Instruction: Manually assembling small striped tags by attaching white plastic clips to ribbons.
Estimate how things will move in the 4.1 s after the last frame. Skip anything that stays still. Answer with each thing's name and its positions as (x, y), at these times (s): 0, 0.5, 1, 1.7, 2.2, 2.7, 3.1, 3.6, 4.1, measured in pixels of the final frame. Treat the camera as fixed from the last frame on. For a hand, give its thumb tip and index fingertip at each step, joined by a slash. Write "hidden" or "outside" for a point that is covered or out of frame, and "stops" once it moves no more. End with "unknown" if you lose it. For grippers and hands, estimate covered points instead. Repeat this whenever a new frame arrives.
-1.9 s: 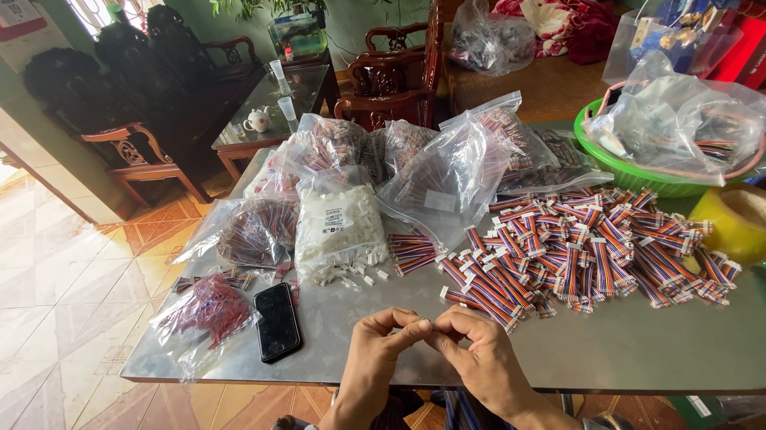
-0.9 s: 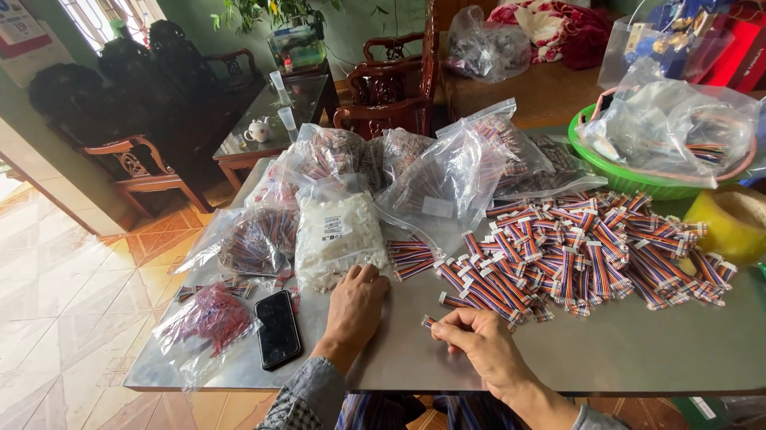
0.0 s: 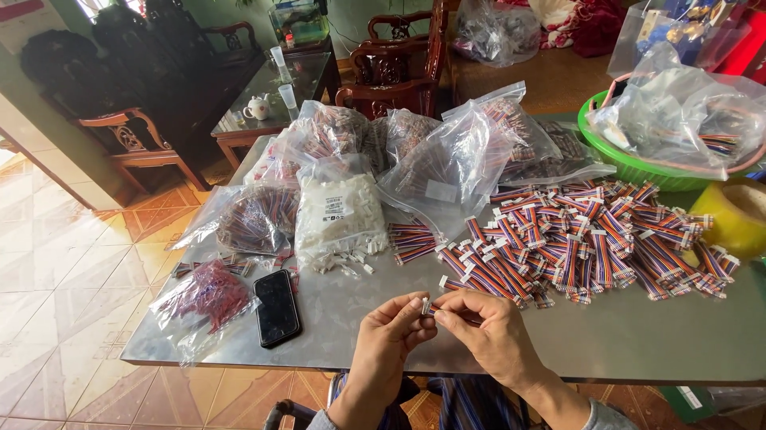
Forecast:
left hand: (420, 302)/(427, 299) (425, 308)/(432, 304) (425, 318)/(432, 309) (424, 315)/(432, 308) (425, 318)/(432, 308) (422, 314)/(429, 307) (421, 313)/(431, 308) (417, 317)/(430, 309) (421, 310)/(422, 326)
right hand: (439, 314)/(435, 320) (441, 315)/(446, 334) (443, 321)/(446, 335) (436, 324)/(444, 333) (432, 323)/(438, 328) (433, 320)/(434, 323) (435, 321)/(436, 329) (430, 322)/(431, 329) (423, 321)/(425, 332)

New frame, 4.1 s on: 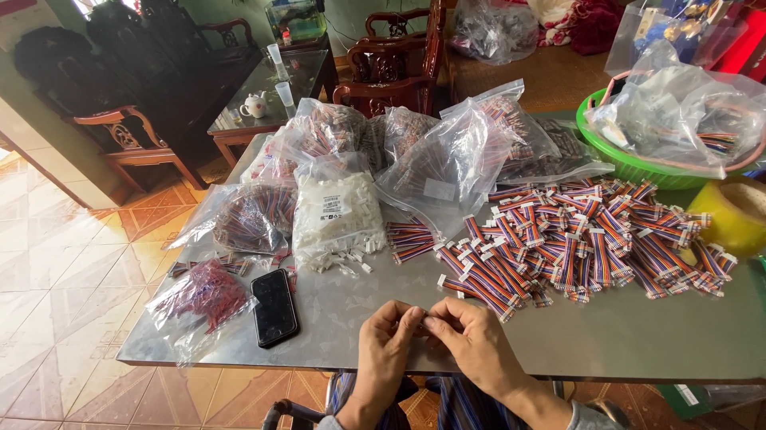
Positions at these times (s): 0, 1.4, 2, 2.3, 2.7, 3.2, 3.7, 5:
striped ribbon cable: (438, 322) (468, 289) (472, 287) (470, 286) stops
striped ribbon cable: hidden hidden (414, 254) (420, 273) (440, 297) (439, 331) (434, 350) (444, 314)
left hand: (421, 309)/(422, 325) (407, 266)/(407, 261) (397, 264)/(411, 262) (420, 296)/(410, 268) (435, 320)/(416, 275) (438, 354)/(423, 295) (433, 324)/(428, 326) (373, 274)/(370, 258)
right hand: (423, 320)/(425, 332) (461, 295)/(461, 280) (459, 307)/(458, 291) (443, 300)/(448, 291) (430, 315)/(421, 315) (430, 322)/(431, 320) (416, 336)/(424, 344) (432, 313)/(432, 322)

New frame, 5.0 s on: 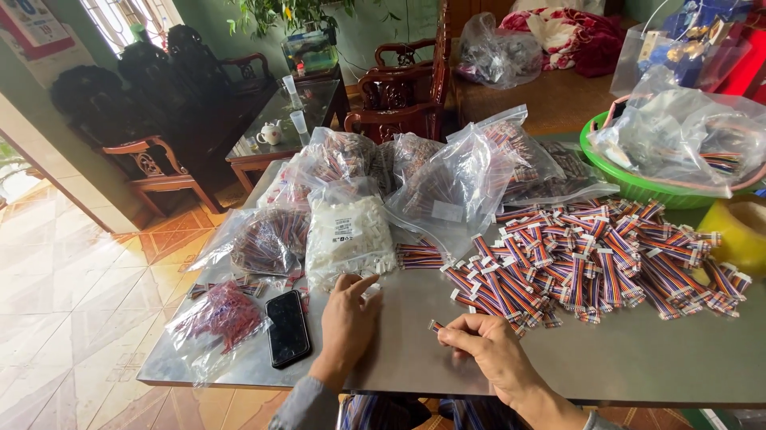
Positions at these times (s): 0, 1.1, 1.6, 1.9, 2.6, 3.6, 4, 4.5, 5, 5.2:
striped ribbon cable: (451, 333) (454, 337) (453, 336) (457, 342) (455, 341) (442, 346) (444, 345) (446, 345) (466, 313) (478, 298)
small white plastic clip: hidden (428, 330) (430, 333) (432, 337) (433, 338) (424, 338) (432, 328) (440, 316) (448, 306) (451, 300)
left hand: (381, 294)/(378, 278) (421, 322)/(429, 320) (425, 328)/(434, 324) (425, 338)/(434, 327) (427, 340)/(436, 332) (422, 331)/(429, 342) (429, 337)/(432, 354) (425, 330)/(426, 349) (426, 313)/(429, 315) (397, 270)/(412, 255)
right hand: (440, 333)/(440, 342) (441, 340)/(438, 347) (442, 339)/(445, 352) (444, 340)/(448, 357) (442, 342)/(450, 358) (429, 351)/(426, 351) (431, 344)/(432, 357) (430, 347)/(436, 361) (450, 317)/(454, 323) (462, 310)/(472, 285)

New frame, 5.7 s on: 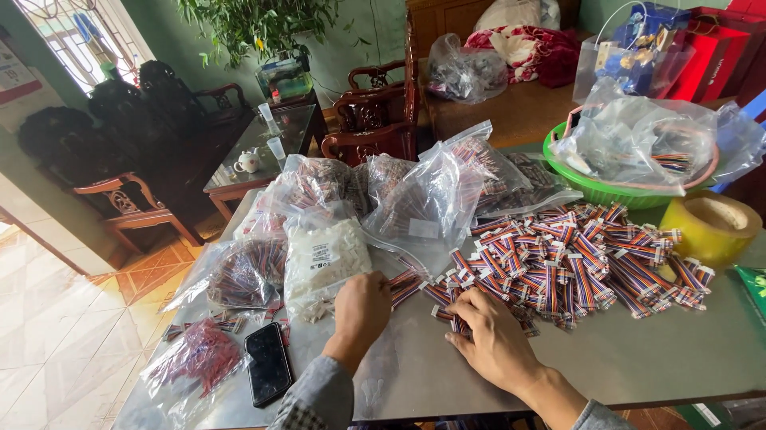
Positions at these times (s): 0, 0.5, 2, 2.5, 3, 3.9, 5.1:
striped ribbon cable: (400, 281) (415, 322) (427, 398) (426, 360) (434, 352) (441, 349) (433, 356)
small white plastic clip: (440, 305) (446, 290) stops
left hand: (380, 287)/(381, 297) (416, 343)/(403, 317) (423, 360)/(418, 369) (409, 345)/(412, 356) (362, 317)/(362, 303) (409, 353)/(408, 351) (403, 349)/(415, 340)
right hand: (449, 339)/(446, 311) (417, 342)/(414, 339) (408, 372)/(420, 387) (413, 354)/(411, 366) (425, 352)/(427, 361) (427, 348)/(421, 352) (424, 358)/(424, 366)

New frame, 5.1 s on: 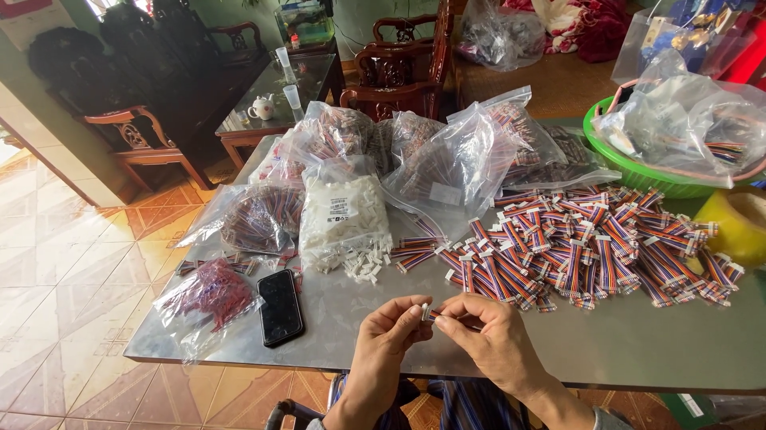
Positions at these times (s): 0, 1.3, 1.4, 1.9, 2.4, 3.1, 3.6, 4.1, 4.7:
left hand: (420, 308)/(432, 301) (423, 325)/(434, 319) (423, 323)/(434, 316) (422, 324)/(431, 314) (424, 317)/(433, 313) (424, 319)/(435, 315) (425, 319)/(434, 312) (423, 321)/(435, 317) (413, 310)/(426, 309)
right hand: (440, 320)/(439, 327) (439, 325)/(441, 337) (438, 322)/(438, 330) (435, 325)/(431, 333) (436, 326)/(440, 336) (436, 326)/(442, 334) (432, 329)/(440, 343) (435, 328)/(433, 331) (430, 330)/(432, 338)

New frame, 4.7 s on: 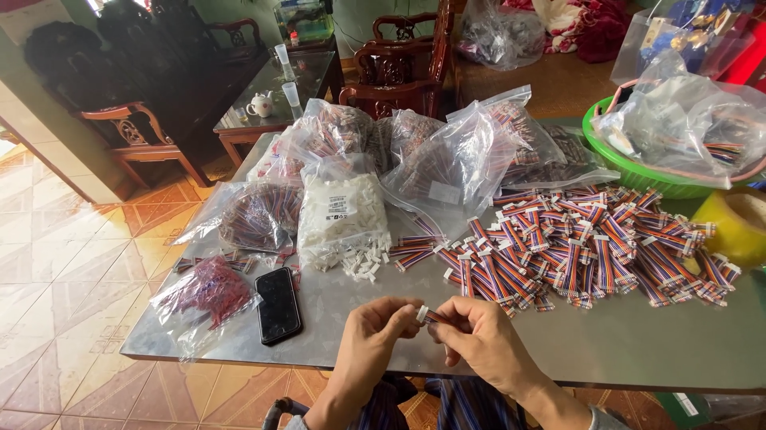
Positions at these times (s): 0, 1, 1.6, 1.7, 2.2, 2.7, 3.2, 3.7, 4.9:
striped ribbon cable: (444, 320) (445, 326) (436, 328) (437, 327) (460, 305) (465, 305) (474, 301) hidden hidden
striped ribbon cable: hidden hidden hidden hidden hidden (423, 262) (415, 264) (435, 309) (442, 358)
left hand: (412, 307)/(425, 307) (428, 321)/(428, 331) (419, 314)/(421, 333) (419, 314)/(419, 333) (399, 271)/(407, 261) (400, 272)/(408, 271) (414, 283)/(412, 255) (437, 331)/(420, 270) (435, 322)/(427, 329)
right hand: (428, 327)/(430, 336) (431, 325)/(431, 337) (422, 327)/(421, 340) (423, 325)/(424, 341) (444, 312)/(451, 297) (449, 311)/(453, 295) (442, 295)/(452, 277) (426, 317)/(427, 323) (419, 333)/(441, 347)

